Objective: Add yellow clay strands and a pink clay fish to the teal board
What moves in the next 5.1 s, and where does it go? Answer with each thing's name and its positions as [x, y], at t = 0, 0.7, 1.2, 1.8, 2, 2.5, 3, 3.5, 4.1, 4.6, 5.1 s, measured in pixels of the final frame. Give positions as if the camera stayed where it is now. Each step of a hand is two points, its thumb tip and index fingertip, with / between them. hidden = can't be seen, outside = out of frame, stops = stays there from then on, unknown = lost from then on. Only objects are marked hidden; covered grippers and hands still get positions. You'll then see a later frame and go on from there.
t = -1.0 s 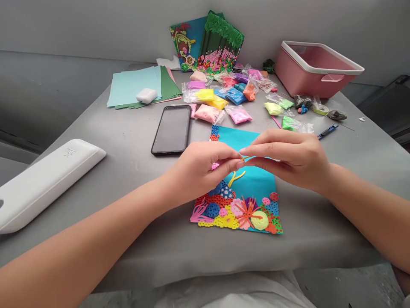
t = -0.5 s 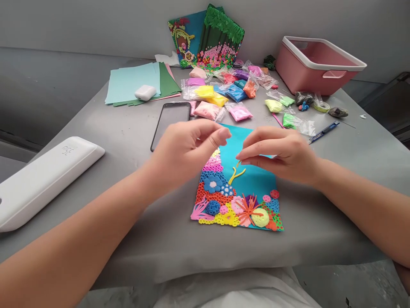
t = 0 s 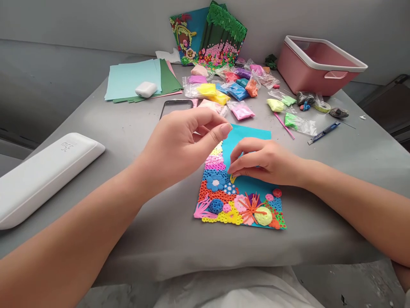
yellow clay strand: hidden hidden hidden hidden hidden hidden [226, 129] [230, 133] [245, 145] [250, 142] [258, 144]
left hand: [232, 127]/[228, 136] [234, 126]/[228, 135] [233, 128]/[229, 133] [234, 126]/[228, 135] [233, 126]/[229, 135] [231, 127]/[230, 136] [229, 137]/[232, 123] [229, 138]/[230, 131] [250, 151]/[244, 130] [252, 144]/[243, 127] [234, 120]/[230, 120]
right hand: [236, 173]/[231, 176] [240, 173]/[227, 174] [244, 182]/[236, 184] [247, 182]/[235, 183] [247, 183]/[234, 184] [249, 184]/[235, 187] [252, 179]/[234, 184] [251, 171]/[228, 172] [247, 152]/[244, 140] [255, 142]/[251, 138] [260, 146]/[255, 146]

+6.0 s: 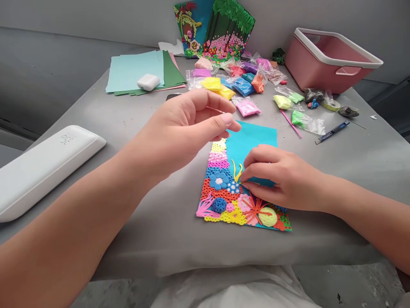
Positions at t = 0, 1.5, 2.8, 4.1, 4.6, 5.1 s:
left hand: [233, 117]/[235, 116] [235, 123]/[237, 123] [202, 125]/[180, 98] [225, 165]/[234, 163] [226, 165]/[234, 162] [226, 164]/[232, 159]
right hand: [247, 183]/[243, 186] [254, 177]/[247, 179] [244, 165]/[265, 167] [249, 189]/[265, 173] [246, 182]/[266, 171] [242, 182]/[265, 171]

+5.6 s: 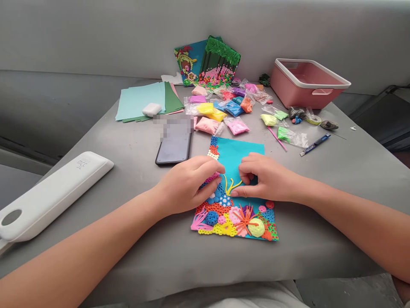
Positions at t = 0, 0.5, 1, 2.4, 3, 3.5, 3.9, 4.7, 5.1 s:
teal board with clay coral: [237, 185] [237, 185] [237, 185] [237, 185] [237, 178] [248, 152] [230, 114] [212, 98] [217, 95]
left hand: [218, 179]/[222, 175] [218, 178]/[223, 175] [217, 178]/[222, 175] [223, 200]/[242, 191] [221, 185]/[237, 169] [220, 155]/[218, 152] [206, 141]/[206, 139] [207, 143]/[200, 130] [193, 131]/[184, 121]
right hand: [231, 195]/[250, 185] [226, 193]/[248, 183] [225, 188]/[249, 182] [243, 155]/[252, 157] [250, 150]/[252, 143] [272, 119]/[276, 117] [262, 127]/[250, 130] [258, 133]/[254, 136] [256, 132]/[252, 139]

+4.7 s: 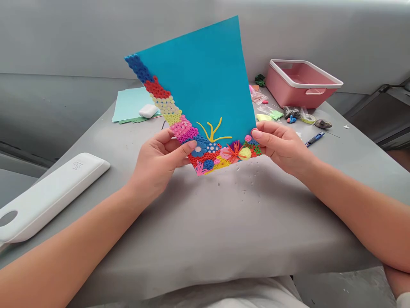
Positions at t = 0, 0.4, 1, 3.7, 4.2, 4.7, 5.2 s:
teal board with clay coral: [204, 98] [208, 95] [233, 158] [235, 182] stops
black smartphone: [166, 125] [166, 125] [166, 125] [178, 140] [171, 141] [173, 145] [175, 140]
bag of pink clay: hidden hidden hidden [268, 152] [277, 128] [271, 125] [270, 132]
left hand: [201, 142]/[194, 130] [187, 131]/[178, 121] [217, 168]/[208, 146] [153, 119]/[173, 119] [161, 123]/[170, 121] [168, 119]/[174, 125] [164, 152]/[177, 138]
right hand: [250, 132]/[247, 135] [249, 131]/[246, 139] [248, 142]/[248, 136] [257, 147]/[257, 157] [267, 122]/[266, 131] [263, 124]/[263, 128] [263, 128]/[262, 132]

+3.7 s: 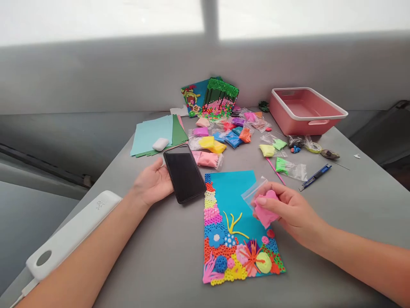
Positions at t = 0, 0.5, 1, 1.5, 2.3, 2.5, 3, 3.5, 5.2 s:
black smartphone: [184, 174] [178, 177] [179, 182] stops
bag of pink clay: [265, 208] [272, 189] [270, 170] [270, 176] [268, 178] [268, 178] [267, 178] [233, 180] hidden
left hand: [163, 157]/[181, 154] [170, 160]/[178, 158] [176, 158]/[182, 160] [172, 192]/[184, 177] [170, 192]/[167, 162] [185, 205]/[166, 164] [192, 204]/[168, 170] [219, 200]/[217, 181] [180, 147]/[174, 147]
right hand: [255, 198]/[257, 202] [263, 176]/[264, 179] [263, 165]/[264, 166] [263, 169]/[263, 170] [262, 171]/[263, 172] [263, 169]/[264, 171] [263, 169]/[263, 171] [232, 174]/[235, 169] [205, 148]/[207, 147]

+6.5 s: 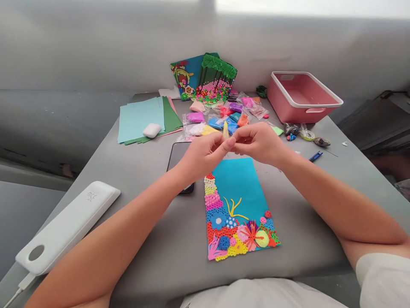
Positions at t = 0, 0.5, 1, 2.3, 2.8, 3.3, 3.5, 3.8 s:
bag of yellow clay: [225, 133] [227, 138] [217, 144] [218, 144] [216, 148] [219, 141] stops
small pinch of yellow clay: hidden hidden hidden hidden hidden [266, 98] [257, 104] [257, 108]
left hand: [236, 139]/[223, 156] [227, 137]/[219, 151] [218, 149]/[221, 130] [229, 135]/[222, 127] [231, 142]/[227, 135] [226, 131]/[216, 129] stops
right hand: [226, 145]/[233, 151] [230, 134]/[240, 138] [227, 142]/[227, 146] [233, 135]/[227, 140] [226, 147]/[225, 149] [258, 101]/[252, 101] [251, 108]/[240, 105] [249, 109]/[244, 110]

